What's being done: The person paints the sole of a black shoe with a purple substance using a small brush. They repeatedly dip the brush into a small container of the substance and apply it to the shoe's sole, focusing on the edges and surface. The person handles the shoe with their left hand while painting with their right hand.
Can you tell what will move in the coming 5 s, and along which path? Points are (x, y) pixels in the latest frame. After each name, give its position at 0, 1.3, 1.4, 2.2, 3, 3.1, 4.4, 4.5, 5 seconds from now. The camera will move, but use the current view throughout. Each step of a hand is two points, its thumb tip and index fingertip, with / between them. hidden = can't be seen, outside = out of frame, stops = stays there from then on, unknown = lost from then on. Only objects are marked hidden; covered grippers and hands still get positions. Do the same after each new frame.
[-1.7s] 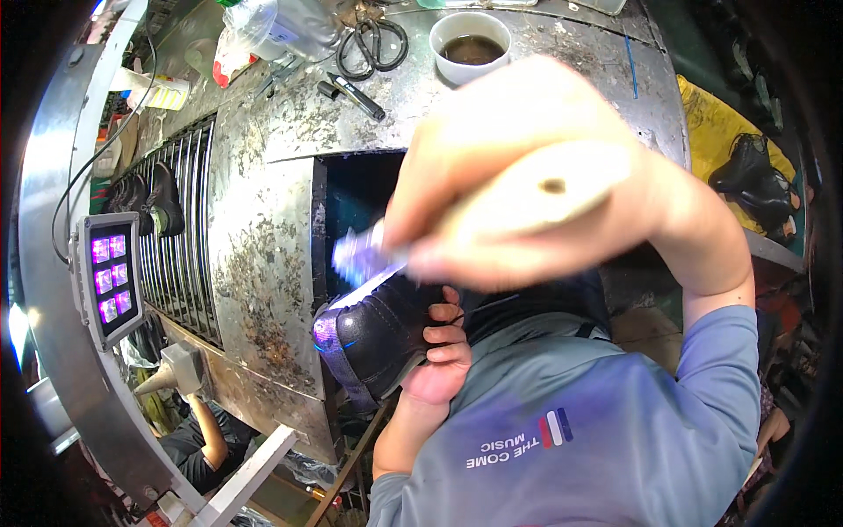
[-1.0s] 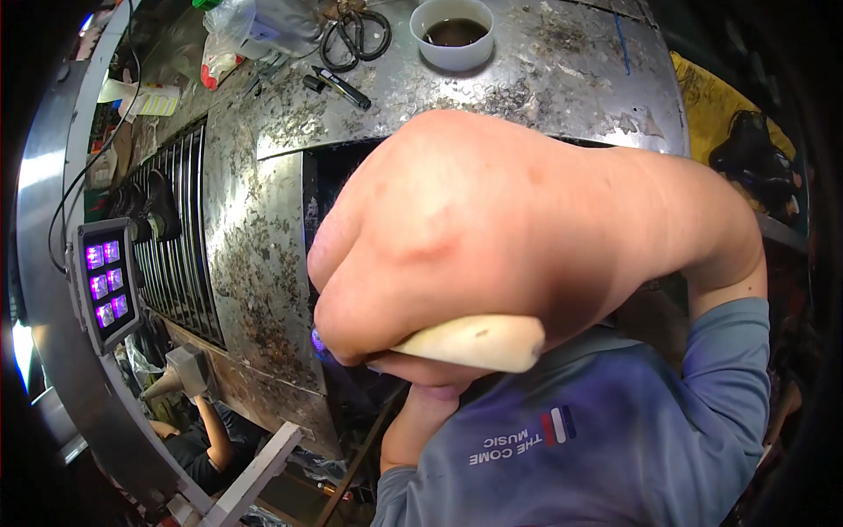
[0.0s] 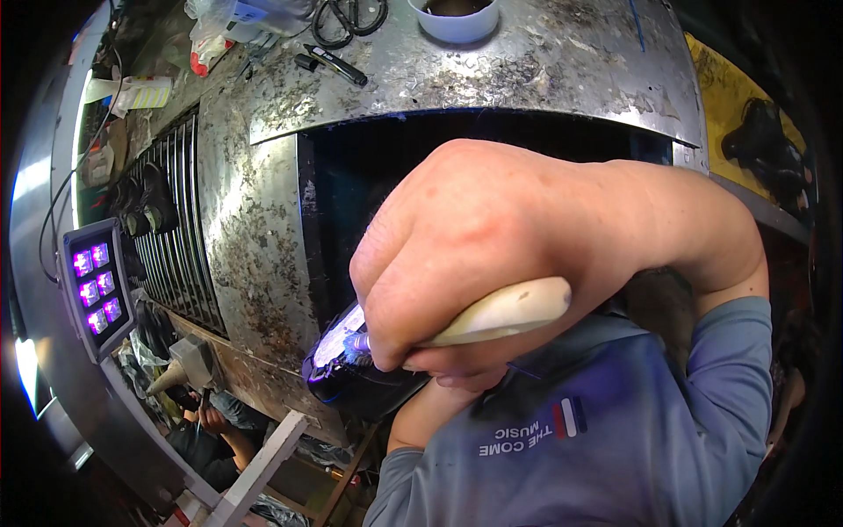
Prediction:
small brush with cream handle: (454, 323) (508, 185) (510, 179) (550, 134) (581, 98) (687, 94) hidden hidden (542, 2)
black lace-up leather shoe: (356, 369) (375, 318) (361, 321) (173, 221) hidden hidden hidden hidden (155, 192)
black lace-up leather shoe: (751, 134) (751, 134) (751, 134) (751, 134) (751, 134) (751, 134) hidden hidden (427, 298)
left hand: (443, 294)/(438, 327) (420, 322)/(436, 317) (412, 320)/(432, 314) (166, 228)/(160, 234) (183, 201)/(166, 204) (195, 224)/(173, 226) (427, 248)/(385, 192) (492, 258)/(441, 162) (419, 359)/(424, 262)
right hand: (437, 353)/(437, 344) (489, 232)/(472, 216) (487, 224)/(469, 207) (558, 161)/(538, 131) (563, 125)/(551, 85) (657, 104)/(641, 61) unknown

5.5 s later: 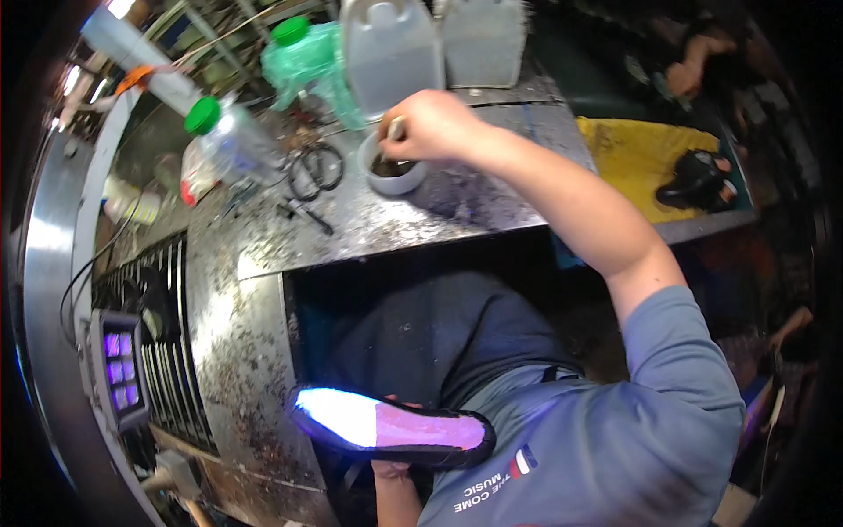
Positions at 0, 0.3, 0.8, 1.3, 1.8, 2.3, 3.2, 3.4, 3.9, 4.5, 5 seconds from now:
small brush with cream handle: (394, 140) (422, 139) (426, 125) (426, 320) (402, 371) (451, 386) (469, 386) (456, 382) (438, 374) (428, 385) (436, 397)
black lace-up leather shoe: (391, 426) (388, 415) (362, 461) (353, 452) (352, 449) (348, 439) (346, 426) (344, 424) (354, 416) (368, 424) (367, 424)
left hand: (407, 469)/(393, 398) (416, 456)/(383, 397) (397, 424)/(341, 401) (331, 461)/(328, 457) (331, 462)/(331, 457) (315, 439)/(313, 436) (346, 433)/(297, 404) (367, 439)/(313, 403) (410, 465)/(353, 421) (379, 453)/(373, 410) (358, 434)/(366, 408)
right hand: (390, 148)/(390, 139) (416, 136)/(414, 129) (416, 139)/(410, 128) (423, 347)/(400, 329) (386, 409)/(375, 400) (429, 419)/(420, 414) (417, 409)/(407, 406) (400, 409)/(392, 398) (391, 388)/(378, 384) (400, 403)/(387, 394) (419, 415)/(405, 407)

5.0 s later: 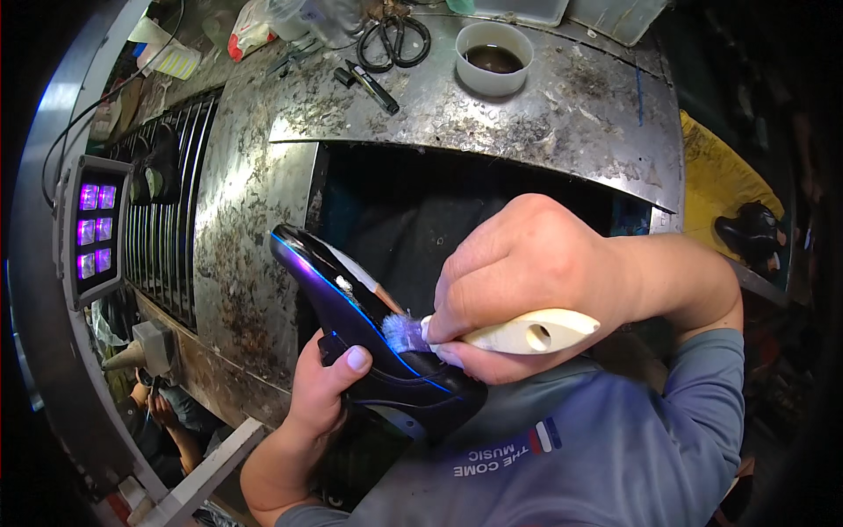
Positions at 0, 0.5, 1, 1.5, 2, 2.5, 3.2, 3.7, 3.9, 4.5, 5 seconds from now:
small brush with cream handle: (487, 333) (513, 37) (523, 44) (473, 276) (492, 352) (523, 365) (587, 409) (527, 36) (505, 45) (525, 44) (466, 335)
black lace-up leather shoe: (375, 336) (376, 334) (374, 334) (381, 334) (363, 329) (367, 333) (368, 330) (376, 323) (373, 313) (370, 310) (333, 351)
left hand: (364, 348)/(377, 316) (334, 338)/(360, 312) (324, 330)/(356, 307) (353, 333)/(372, 299) (344, 330)/(362, 305) (306, 324)/(345, 296) (313, 307)/(362, 275) (391, 316)/(433, 297) (402, 310)/(437, 292) (404, 307)/(433, 285) (367, 322)/(405, 298)
right hand: (457, 349)/(446, 335) (503, 44)/(504, 33) (508, 48)/(509, 34) (425, 298)/(414, 276) (460, 355)/(461, 336) (495, 358)/(514, 334) (526, 365)/(505, 346) (507, 45)/(508, 32) (500, 53)/(501, 43) (491, 60)/(483, 44) (426, 336)/(426, 310)

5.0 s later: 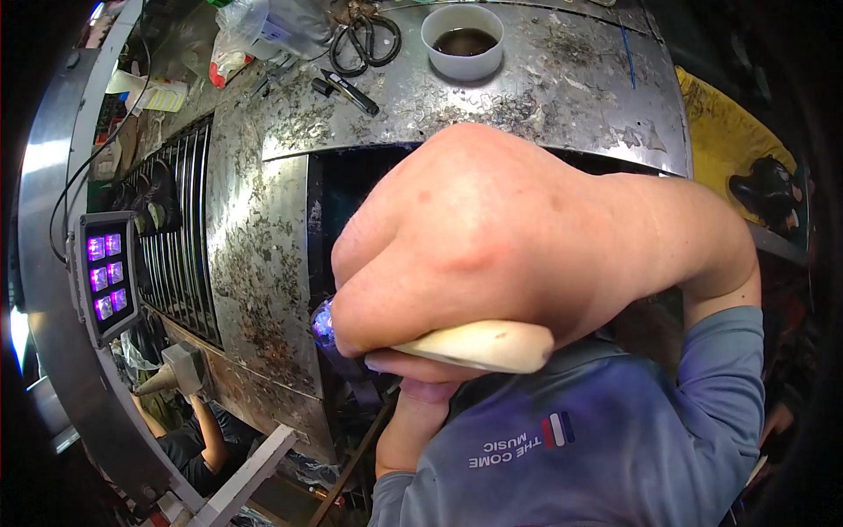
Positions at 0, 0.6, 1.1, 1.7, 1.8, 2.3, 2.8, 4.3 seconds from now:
small brush with cream handle: (435, 343) (440, 347) (453, 332) (448, 305) (449, 292) (484, 219) (527, 186) (736, 167)
black lace-up leather shoe: (349, 356) (356, 384) (365, 376) (376, 364) (380, 360) (394, 334) (311, 325) hidden
left hand: (380, 324)/(413, 296) (421, 322)/(413, 332) (431, 328)/(421, 353) (438, 321)/(440, 335) (442, 321)/(451, 330) (431, 335)/(449, 327) (280, 336)/(302, 307) (260, 197)/(234, 184)
right hand: (396, 347)/(391, 322) (402, 368)/(393, 344) (442, 368)/(426, 341) (451, 339)/(429, 323) (445, 327)/(430, 311) (469, 256)/(454, 248) (527, 211)/(508, 191) (732, 178)/(730, 165)

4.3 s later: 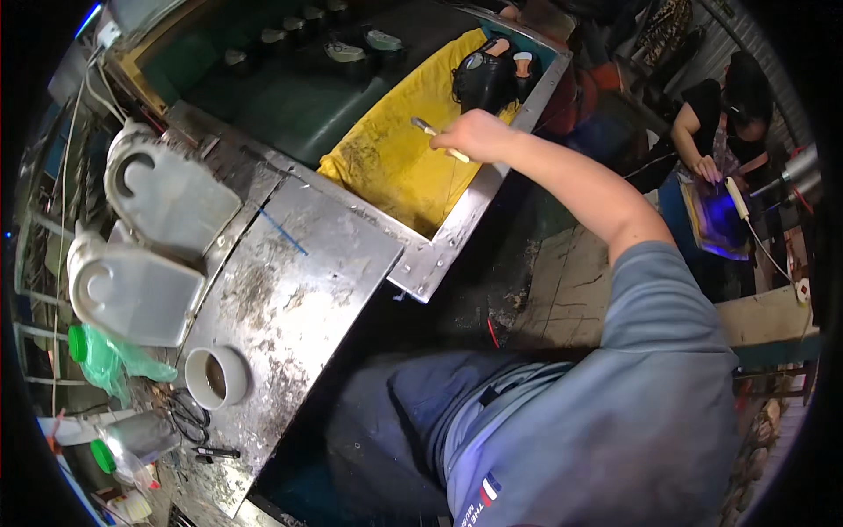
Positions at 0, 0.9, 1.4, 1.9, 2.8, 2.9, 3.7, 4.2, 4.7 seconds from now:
small brush with cream handle: (441, 140) (461, 79) (483, 44) (244, 471) (202, 363) (210, 360) (221, 407) outside outside
black leather shoe with strap: (477, 74) (446, 107) (383, 138) (399, 476) (411, 525) (409, 526) outside outside outside
left hand: outside outside (387, 520)/(316, 525) (450, 526)/(385, 491) outside outside outside outside outside
right hand: (448, 152)/(436, 147) (450, 95)/(447, 69) (428, 71)/(392, 47) (285, 498)/(229, 468) (206, 376)/(197, 362) (215, 371)/(206, 357) (230, 428)/(216, 414) outside outside

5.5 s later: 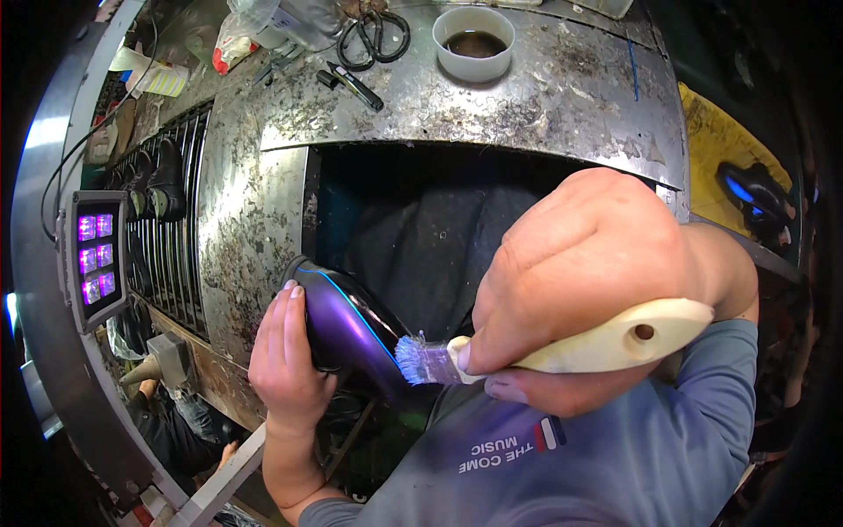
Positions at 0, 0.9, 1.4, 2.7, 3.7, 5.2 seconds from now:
small brush with cream handle: (551, 349) (501, 333) (474, 316) (500, 1) (439, 301) (554, 386)
black leather shoe with strap: (358, 336) (363, 319) (371, 325) (365, 333) (359, 329) (372, 321)
left hand: (344, 335)/(294, 290) (408, 396)/(379, 341) (378, 381)/(386, 327) (333, 349)/(348, 311) (341, 343)/(361, 308) (314, 307)/(356, 266)
right hand: (501, 368)/(489, 362) (443, 321)/(421, 311) (437, 324)/(426, 309) (483, 7)/outside (407, 318)/(391, 305) (520, 377)/(501, 350)

